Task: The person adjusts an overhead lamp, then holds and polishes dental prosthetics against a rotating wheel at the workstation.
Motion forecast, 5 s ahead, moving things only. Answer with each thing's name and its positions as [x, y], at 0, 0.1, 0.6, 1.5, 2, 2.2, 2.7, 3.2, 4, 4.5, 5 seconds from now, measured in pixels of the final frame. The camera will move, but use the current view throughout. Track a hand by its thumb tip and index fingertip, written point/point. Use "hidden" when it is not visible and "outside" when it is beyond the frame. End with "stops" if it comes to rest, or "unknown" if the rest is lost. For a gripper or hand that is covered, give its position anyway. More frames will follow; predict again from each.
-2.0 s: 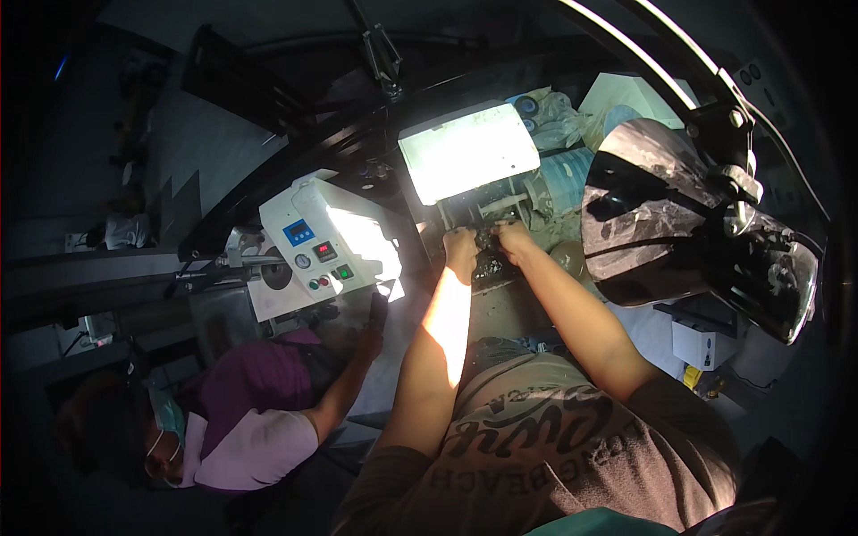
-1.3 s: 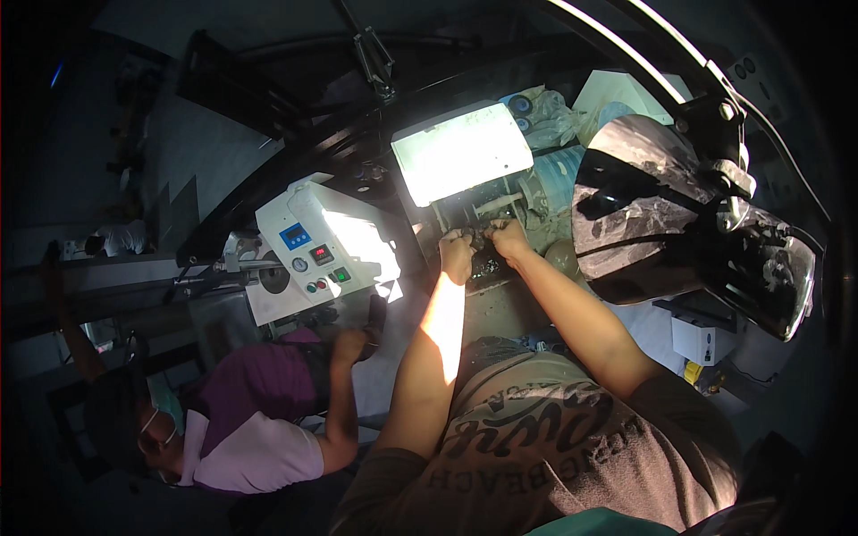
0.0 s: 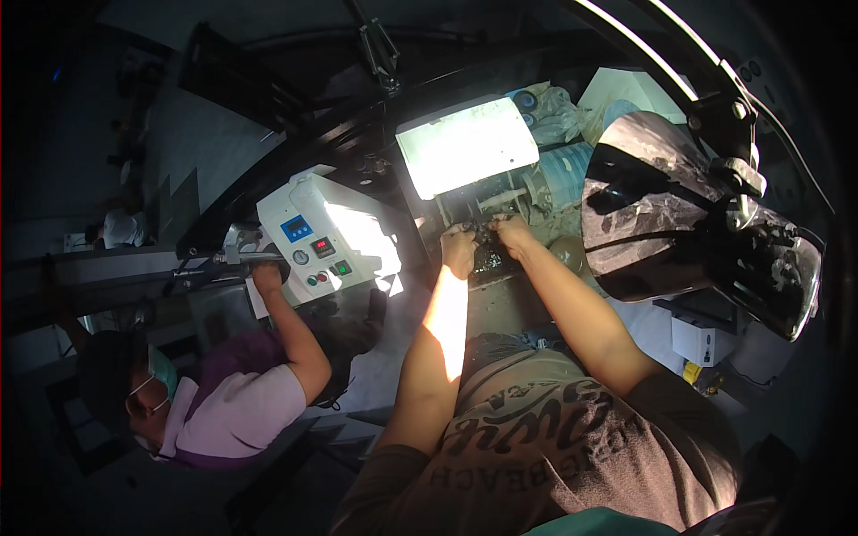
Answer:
small dental prosthetic: [480, 229] [480, 231] [482, 232] [481, 230] [482, 229] [482, 231] [482, 230] [483, 231] [484, 227] [478, 226] [467, 241]
right hand: [488, 221]/[485, 217] [487, 223]/[484, 220] [488, 227]/[485, 226] [489, 224]/[487, 219] [488, 223]/[485, 219] [489, 228]/[486, 225] [486, 228]/[484, 224] [486, 228]/[483, 224] [488, 225]/[484, 221] [486, 220]/[485, 215] [480, 259]/[482, 226]

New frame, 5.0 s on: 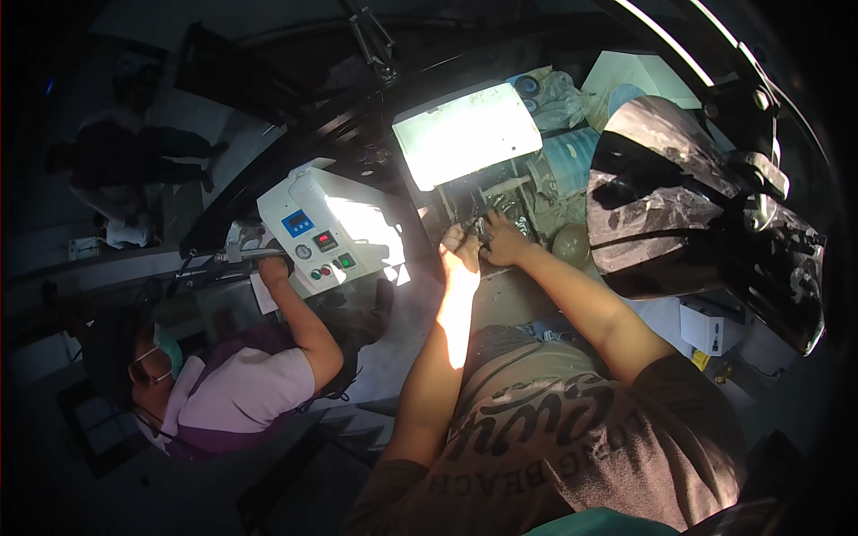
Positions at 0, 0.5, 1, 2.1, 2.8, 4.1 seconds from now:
small dental prosthetic: [473, 229] [476, 228] [487, 225] [484, 243] [479, 231] [488, 216]
left hand: [476, 231]/[473, 219] [481, 233]/[472, 213] [486, 232]/[483, 217] [483, 243]/[480, 230] [477, 229]/[476, 224] [485, 213]/[478, 209]
right hand: [487, 247]/[488, 214] [491, 266]/[497, 256] [496, 258]/[503, 251] [501, 259]/[503, 254] [512, 220]/[507, 217] [497, 211]/[497, 203]

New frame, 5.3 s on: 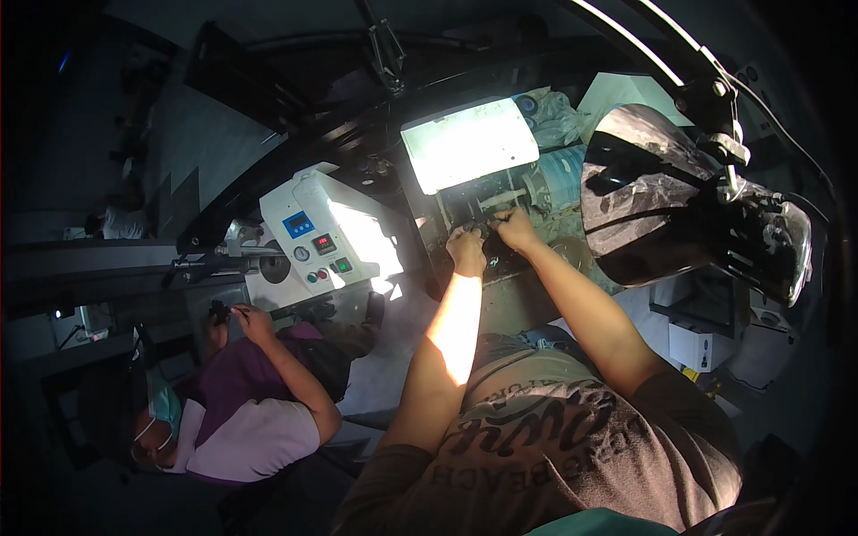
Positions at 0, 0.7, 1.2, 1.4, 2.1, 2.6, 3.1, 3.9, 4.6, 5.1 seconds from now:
right hand: [493, 219]/[493, 216] [493, 226]/[496, 220] [496, 229]/[497, 222] [491, 223]/[494, 218] [490, 227]/[491, 223] [490, 226]/[491, 227] [502, 236]/[499, 231] [493, 224]/[493, 220] [497, 233]/[496, 226] [488, 224]/[489, 218]

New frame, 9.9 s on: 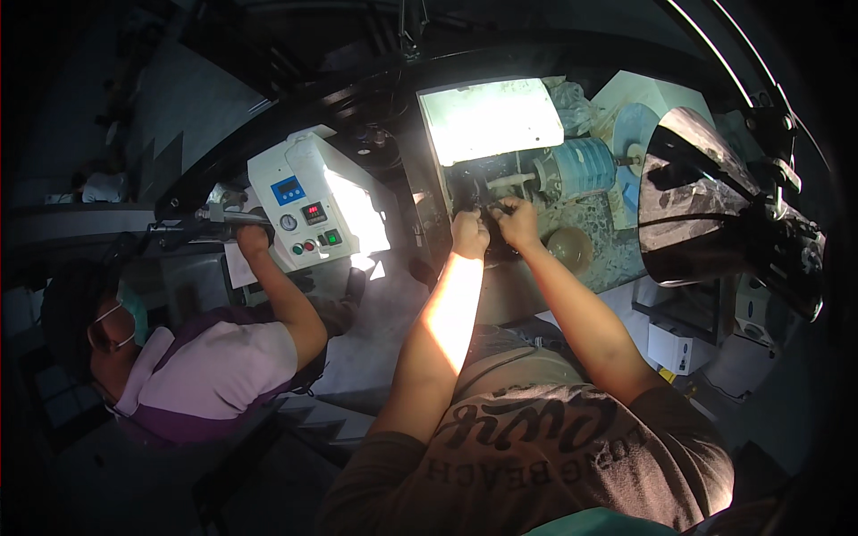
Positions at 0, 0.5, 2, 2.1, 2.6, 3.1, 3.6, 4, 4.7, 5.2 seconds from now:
small dental prosthetic: [487, 208] [484, 208] [494, 211] [490, 211] [490, 212] [488, 206] [479, 221] [492, 214] [507, 230] [509, 237]
left hand: [475, 204]/[472, 205] [478, 207]/[470, 204] [483, 210]/[472, 203] [479, 210]/[470, 203] [480, 210]/[470, 205] [475, 204]/[468, 204] [481, 219]/[471, 207] [483, 217]/[476, 202] [497, 228]/[488, 221] [501, 231]/[492, 238]
right hand: [493, 206]/[498, 201] [493, 205]/[497, 201] [501, 209]/[502, 207] [498, 208]/[500, 206] [497, 210]/[499, 205] [494, 203]/[497, 201] [489, 216]/[499, 188] [481, 244]/[485, 232] [485, 256]/[496, 239] [488, 263]/[487, 236]

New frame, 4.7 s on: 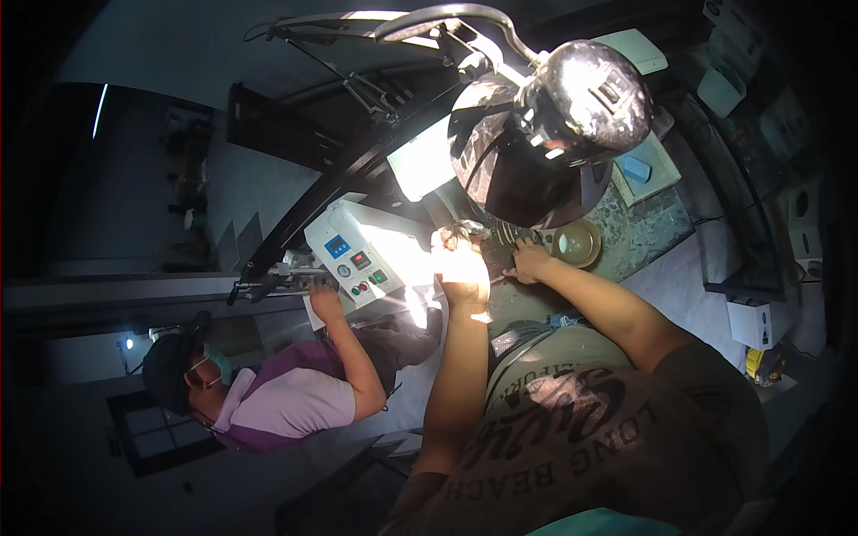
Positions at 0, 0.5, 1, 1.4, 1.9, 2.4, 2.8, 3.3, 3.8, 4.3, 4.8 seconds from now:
small dental prosthetic: [468, 233] [469, 238] [469, 235] [455, 241] [510, 213] [459, 228] [464, 249] [486, 234] [485, 234] [492, 230] [491, 231]
left hand: [458, 234]/[450, 231] [461, 235]/[453, 243] [454, 236]/[444, 247] [443, 252]/[427, 247] [462, 239]/[446, 230] [458, 235]/[451, 222] [466, 244]/[464, 234] [480, 232]/[476, 231] [477, 233]/[476, 232] [483, 229]/[483, 226] [486, 231]/[484, 229]
right hand: [508, 268]/[519, 251] [514, 274]/[508, 250] [511, 269]/[483, 239] [514, 274]/[485, 242] [529, 270]/[512, 252] [518, 271]/[516, 265] [505, 242]/[499, 228] [494, 229]/[490, 227] [489, 229]/[487, 227] [500, 226]/[498, 223] [497, 227]/[495, 226]

